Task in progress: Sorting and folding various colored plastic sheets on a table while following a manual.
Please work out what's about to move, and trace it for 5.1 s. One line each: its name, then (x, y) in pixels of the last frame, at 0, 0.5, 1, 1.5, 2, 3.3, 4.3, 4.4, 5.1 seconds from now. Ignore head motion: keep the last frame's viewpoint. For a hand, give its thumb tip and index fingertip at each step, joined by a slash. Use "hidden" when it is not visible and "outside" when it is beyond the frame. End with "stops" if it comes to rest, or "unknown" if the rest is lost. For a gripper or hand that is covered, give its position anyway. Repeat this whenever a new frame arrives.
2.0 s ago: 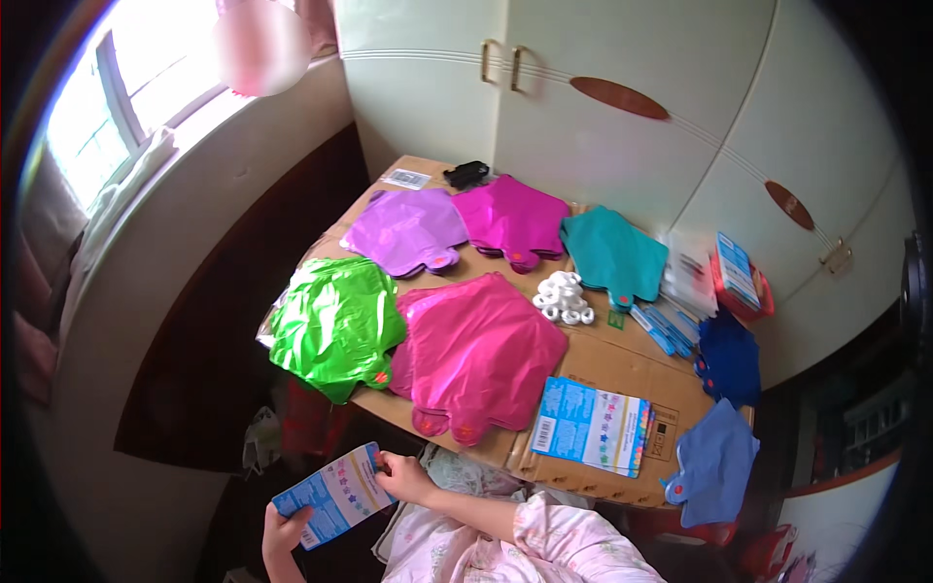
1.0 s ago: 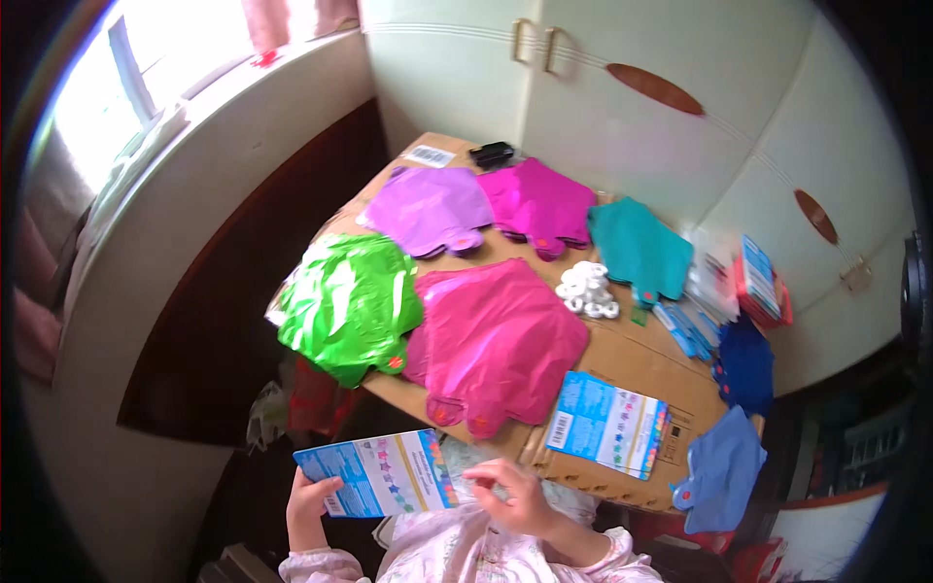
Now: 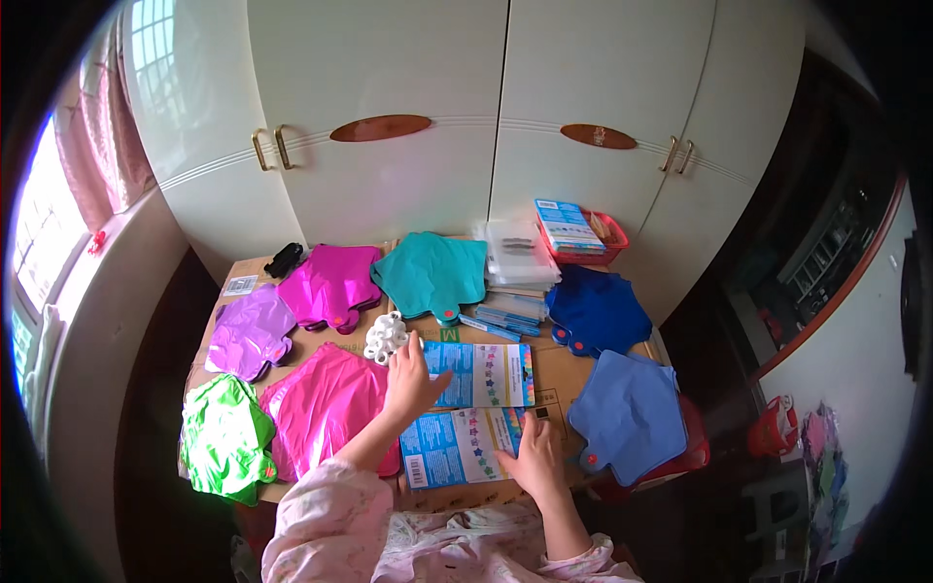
blue printed packaging card: (464, 446) (475, 449) (465, 472) (426, 477) outside (329, 559) (316, 543) (315, 542) (296, 509)
left hand: (446, 373)/(416, 338) (444, 478)/(435, 424) (425, 480)/(425, 456) (396, 491)/(398, 482) outside (293, 561)/(286, 538) (284, 555)/(279, 531) (282, 554)/(278, 531) (269, 533)/(257, 509)
right hand: (500, 452)/(529, 416) (523, 438)/(545, 409) (520, 472)/(518, 462) (491, 473)/(491, 472) (310, 556)/(304, 550) (552, 502)/(584, 453) (544, 498)/(540, 491) (542, 501)/(538, 495) (407, 557)/(398, 538)

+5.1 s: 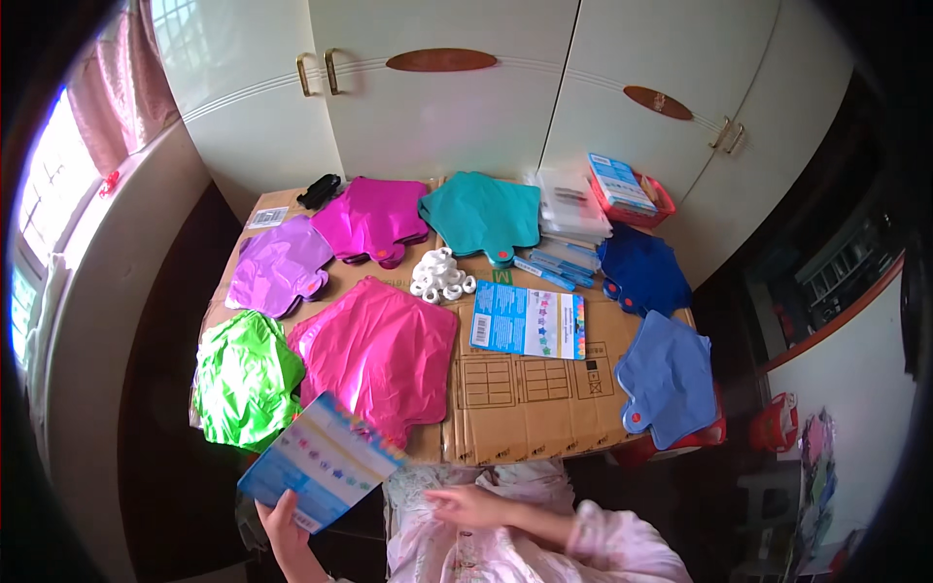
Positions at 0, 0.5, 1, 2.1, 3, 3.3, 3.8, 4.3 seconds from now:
blue printed packaging card: (321, 462) (532, 390) (526, 404) (533, 412) (537, 431) (546, 430) (560, 314) (555, 308)
left hand: (291, 490)/(277, 463) (475, 401)/(483, 390) (485, 403)/(469, 370) (490, 425)/(495, 413) (499, 449)/(479, 436) (493, 441)/(487, 437) (474, 333)/(484, 315) (506, 328)/(513, 313)
right hand: (435, 513)/(425, 492) (583, 397)/(587, 361) (556, 419)/(548, 410) (551, 416)/(562, 375) (562, 444)/(564, 441) (563, 442)/(569, 436) (589, 342)/(595, 320) (566, 278)/(570, 280)

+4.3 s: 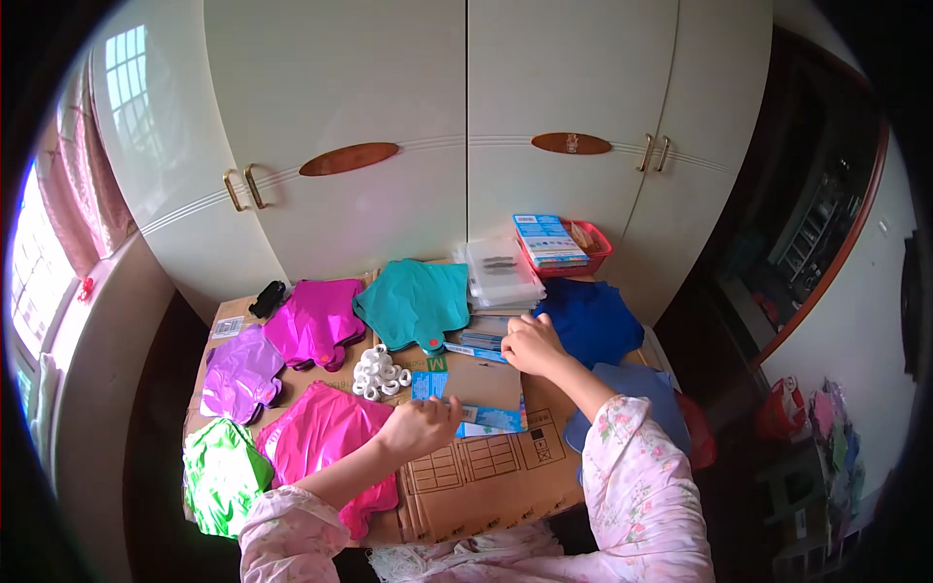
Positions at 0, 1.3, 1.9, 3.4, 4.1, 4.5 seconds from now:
blue printed packaging card: (464, 401) (464, 401) (467, 411) (476, 473) (461, 514) (469, 495)
blue printed packaging card: (480, 394) (489, 361) (501, 365) stops
left hand: (444, 415)/(448, 401) (464, 386)/(444, 361) (413, 418)/(398, 372) (454, 501)/(459, 479) (441, 520)/(414, 527) (444, 503)/(442, 487)
right hand: (504, 352)/(510, 352) (512, 357)/(517, 346) (514, 410)/(506, 399) (507, 463)/(521, 429) (479, 527)/(481, 516) (487, 525)/(486, 512)

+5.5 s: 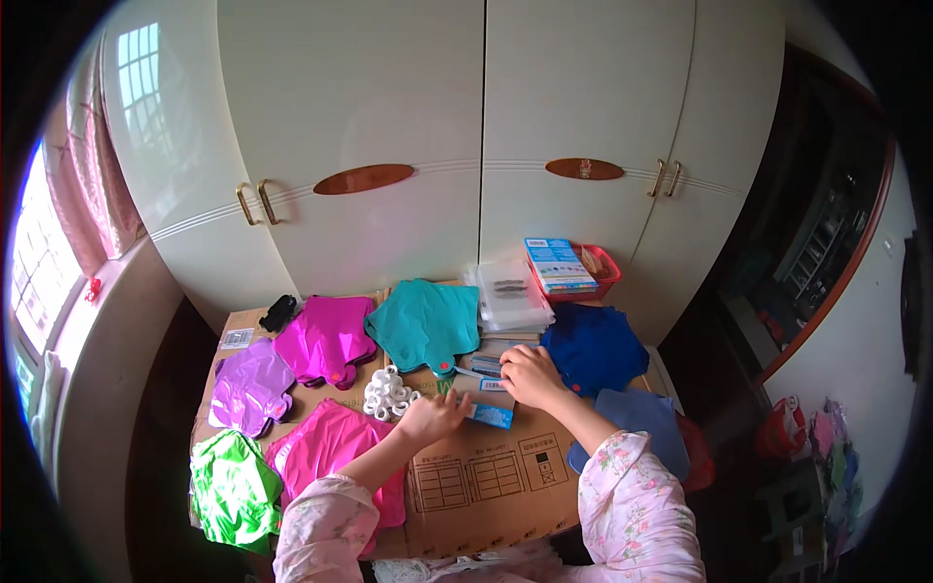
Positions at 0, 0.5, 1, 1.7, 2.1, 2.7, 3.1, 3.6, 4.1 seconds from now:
stack of blue printed cards: (558, 265) (558, 265) (561, 266) (542, 243) (418, 258) (366, 302) (347, 317) (337, 330) (365, 329)
bundle of clear plastic straws: hidden hidden hidden hidden (564, 265) (563, 244) (489, 323) (487, 335) (496, 337)
left hand: (455, 411)/(463, 395) (464, 392)/(460, 393) (502, 350)/(489, 333) (519, 269)/(524, 270) (378, 305)/(388, 293) (321, 364)/(328, 344) (308, 385)/(313, 363) (299, 404)/(306, 378) (316, 398)/(322, 384)
right hand: (502, 383)/(507, 378) (500, 391)/(507, 387) (595, 287)/(600, 287) (584, 260)/(579, 254) (567, 282)/(554, 267) (558, 253)/(559, 236) (490, 343)/(488, 331) (493, 351)/(493, 341) (493, 352)/(504, 343)

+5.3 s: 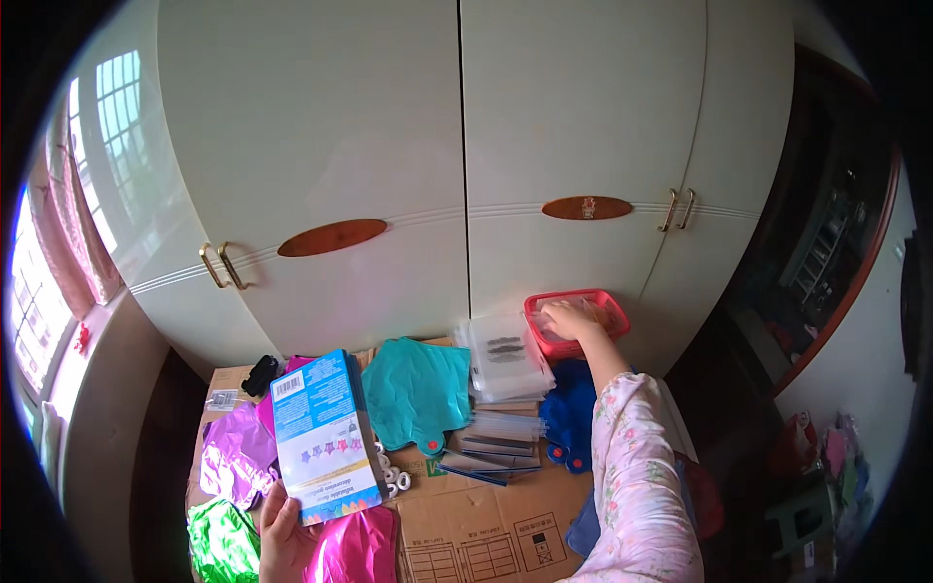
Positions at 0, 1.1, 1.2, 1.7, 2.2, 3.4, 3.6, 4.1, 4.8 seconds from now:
stack of blue printed cards: (327, 436) (536, 310) (544, 316) (553, 320) stops
bundle of clear plastic straws: (558, 318) (603, 288) (623, 281) (613, 365) (475, 518) (496, 435) (494, 432) (504, 424) (504, 424)
left hand: (290, 495)/(294, 467) (509, 335)/(511, 337) (520, 335)/(521, 337) (536, 340)/(539, 349) (430, 480)/(439, 455) (475, 469)/(466, 456) (473, 469)/(467, 454) (468, 465)/(465, 449) outside/(330, 577)
right hand: (545, 325)/(544, 311) (603, 267)/(596, 269) (626, 260)/(619, 259) (610, 341)/(602, 348) (457, 519)/(463, 508) (496, 439)/(495, 434) (495, 437)/(494, 432) (493, 438)/(494, 430) (542, 457)/(548, 437)

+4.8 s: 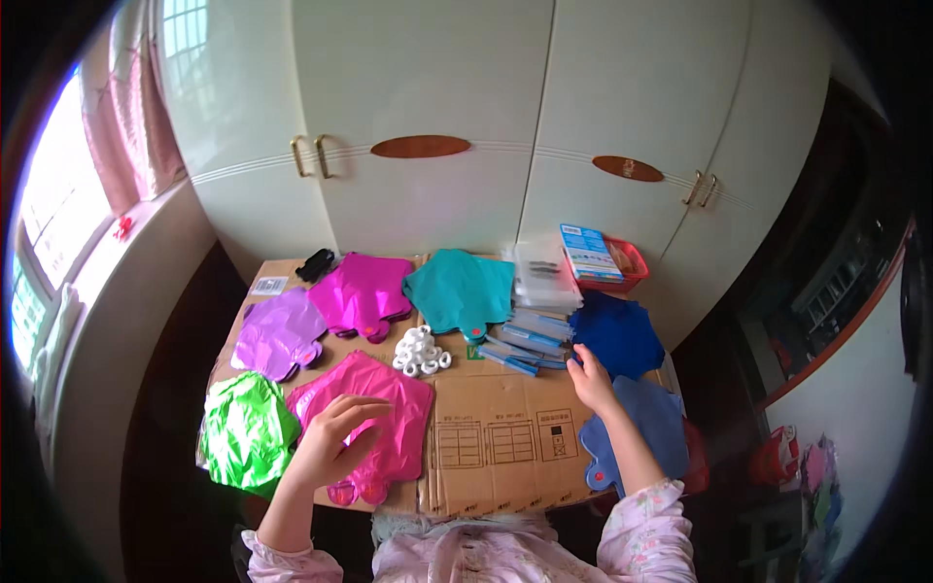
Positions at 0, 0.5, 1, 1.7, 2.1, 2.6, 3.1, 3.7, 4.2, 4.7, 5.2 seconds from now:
pink star-shaped foil balloon: (370, 410) (370, 410) (370, 410) (359, 414) (364, 414) (362, 413) (366, 412) (477, 285) (498, 447) stops
right hand: (570, 361)/(576, 347) (567, 356)/(575, 339) (350, 480)/(352, 472) (345, 464)/(357, 458) (351, 456)/(355, 455) (343, 458)/(354, 456) (365, 427)/(365, 427) (557, 271)/(550, 273) (463, 506)/(468, 493) (534, 470)/(546, 450) (594, 448)/(598, 445)

